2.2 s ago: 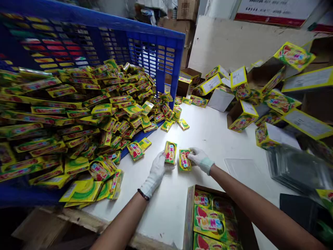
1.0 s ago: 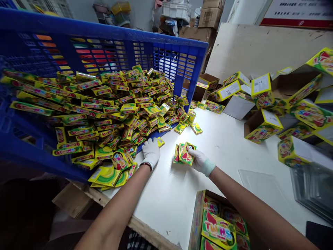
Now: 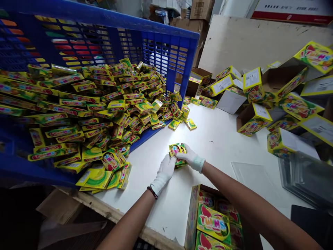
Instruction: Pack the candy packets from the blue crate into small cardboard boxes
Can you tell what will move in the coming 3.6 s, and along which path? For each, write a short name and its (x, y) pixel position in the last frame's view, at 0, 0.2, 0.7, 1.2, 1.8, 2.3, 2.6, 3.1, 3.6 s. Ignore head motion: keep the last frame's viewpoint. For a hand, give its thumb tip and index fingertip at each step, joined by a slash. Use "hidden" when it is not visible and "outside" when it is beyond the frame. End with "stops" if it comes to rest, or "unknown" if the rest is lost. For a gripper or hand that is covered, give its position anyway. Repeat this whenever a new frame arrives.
stack of yellow candy packets: (177, 154) (174, 155) (177, 157) (179, 158) (177, 166) (200, 168) (225, 170) (230, 203) (218, 199)
left hand: (172, 155)/(172, 157) (166, 150)/(163, 144) (173, 155)/(170, 146) (173, 154)/(170, 146) (182, 168)/(179, 158) unknown

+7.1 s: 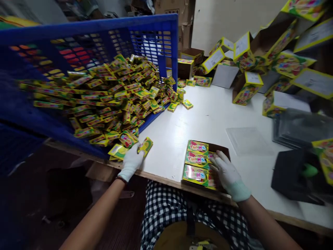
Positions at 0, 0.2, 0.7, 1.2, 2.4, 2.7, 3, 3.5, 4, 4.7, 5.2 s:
yellow candy packet: (146, 147) (182, 142) (228, 173) (217, 181) (217, 181) (217, 181) (217, 181) hidden hidden hidden hidden
yellow candy packet: hidden (125, 151) (125, 151) (129, 151) (220, 166) (218, 171) (216, 167) hidden hidden hidden hidden
yellow candy packet: hidden hidden hidden hidden (123, 150) (119, 149) (121, 151) (129, 147) (141, 138) (225, 154) (219, 153)
left hand: (147, 148)/(142, 144) (178, 149)/(181, 145) (207, 182)/(213, 171) (122, 153)/(125, 146) (152, 149)/(152, 142) (121, 156)/(123, 148) (125, 155)/(124, 149) (136, 151)/(129, 145) (151, 145)/(147, 139) (210, 144)/(209, 147) (205, 157)/(204, 145)
right hand: (218, 156)/(216, 149) (222, 159)/(213, 147) (231, 176)/(230, 173) (220, 182)/(212, 174) (228, 166)/(226, 161) (225, 172)/(221, 162) (220, 180)/(219, 168) (216, 169)/(212, 166) (208, 172)/(205, 163) (229, 149)/(224, 147) (221, 152)/(219, 150)

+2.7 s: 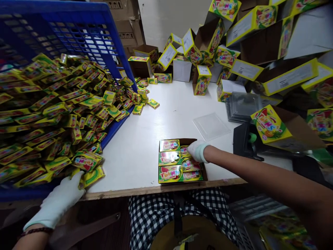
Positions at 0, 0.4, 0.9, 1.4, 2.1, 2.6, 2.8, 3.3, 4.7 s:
yellow candy packet: (77, 178) (80, 179) (90, 172) (98, 158) (188, 149) (188, 147) (185, 147) (185, 148) (189, 149)
yellow candy packet: hidden hidden hidden (124, 155) (124, 155) (124, 155) (124, 155) (124, 155) (189, 172)
left hand: (81, 186)/(82, 176) (87, 183)/(84, 176) (101, 173)/(90, 169) (112, 163)/(108, 156) (173, 142)/(176, 144) (176, 155)/(174, 143) (176, 155)/(174, 143) (156, 150)/(152, 140) (179, 163)/(181, 153)
right hand: (197, 163)/(193, 154) (194, 172)/(191, 160) (190, 162)/(187, 160) (183, 167)/(180, 159) (192, 142)/(189, 140) (190, 145)/(189, 144) (189, 148)/(187, 146) (188, 151)/(187, 150) (195, 172)/(193, 168)

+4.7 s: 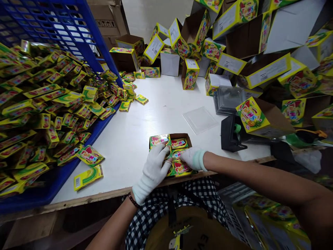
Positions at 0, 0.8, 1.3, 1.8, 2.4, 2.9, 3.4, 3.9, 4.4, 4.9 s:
yellow candy packet: (181, 166) (189, 165) (185, 168) (185, 168) (185, 168) hidden hidden hidden hidden hidden
yellow candy packet: (88, 177) (88, 177) (88, 177) (120, 163) (181, 151) (182, 153) hidden hidden hidden hidden
yellow candy packet: (90, 156) (90, 156) (90, 156) (90, 156) (90, 156) (83, 155) (162, 130) (171, 136) (176, 141) (177, 142)
left hand: (170, 158)/(171, 148) (190, 165)/(183, 163) (120, 164)/(115, 155) (112, 164)/(119, 162) (126, 144)/(119, 139) (100, 155)/(78, 151) (168, 145)/(148, 126) (169, 153)/(164, 140) (166, 152)/(164, 142) (166, 152)/(164, 142)
right hand: (186, 166)/(184, 162) (181, 146)/(182, 147) (182, 151)/(177, 148) (171, 144)/(162, 140) (184, 150)/(182, 147) (182, 155)/(178, 151) (167, 135)/(161, 130) unknown

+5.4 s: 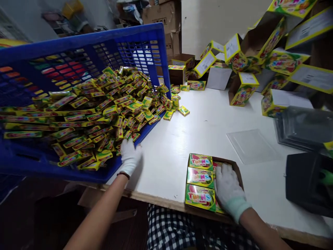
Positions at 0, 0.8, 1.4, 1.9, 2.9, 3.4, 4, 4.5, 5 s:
yellow candy packet: (125, 141) (151, 145) (237, 193) (236, 187) (226, 186) hidden hidden hidden hidden
yellow candy packet: hidden hidden hidden hidden hidden (119, 133) (199, 178) (220, 203) (236, 184)
left hand: (141, 145)/(134, 140) (155, 148)/(149, 147) (208, 175)/(206, 167) (222, 191)/(224, 185) (212, 203)/(215, 187) (128, 134)/(118, 129) (192, 172)/(195, 173) (165, 151)/(163, 143) (132, 137)/(121, 132)
right hand: (217, 179)/(218, 167) (222, 178)/(217, 168) (242, 181)/(238, 177) (256, 191)/(243, 180) (219, 195)/(214, 188) (232, 205)/(225, 203) (217, 179)/(204, 171) (227, 223)/(217, 191) (240, 182)/(232, 175)

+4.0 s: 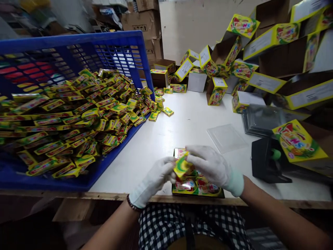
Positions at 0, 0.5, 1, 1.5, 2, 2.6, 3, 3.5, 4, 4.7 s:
small open cardboard box: (197, 175) (197, 175) (197, 175) (197, 175) (197, 175) (197, 175) (197, 175) (198, 174) (198, 171) (204, 171)
yellow candy packet: (183, 165) (202, 186) (215, 169) (205, 165) (206, 164) (208, 168) (208, 168) (208, 168) (208, 168) hidden
yellow candy packet: hidden hidden hidden (117, 138) (186, 159) (192, 154) (208, 155) (202, 156) (206, 155) hidden
yellow candy packet: hidden hidden hidden (126, 149) (126, 149) (126, 149) (126, 149) (126, 149) (134, 149) (209, 154)
left hand: (178, 161)/(181, 163) (153, 149)/(151, 142) (119, 139)/(107, 135) (120, 137)/(115, 140) (177, 157)/(176, 155) (185, 153)/(183, 151) (189, 152)/(185, 145) (160, 153)/(156, 146) (139, 152)/(128, 144) (204, 166)/(199, 139)
right hand: (197, 164)/(187, 159) (209, 201)/(200, 177) (218, 166)/(212, 162) (204, 166)/(204, 159) (206, 155)/(206, 157) (210, 150)/(205, 143) (215, 149)/(211, 149) (202, 162)/(201, 152) (216, 158)/(212, 151) (207, 158)/(205, 146)

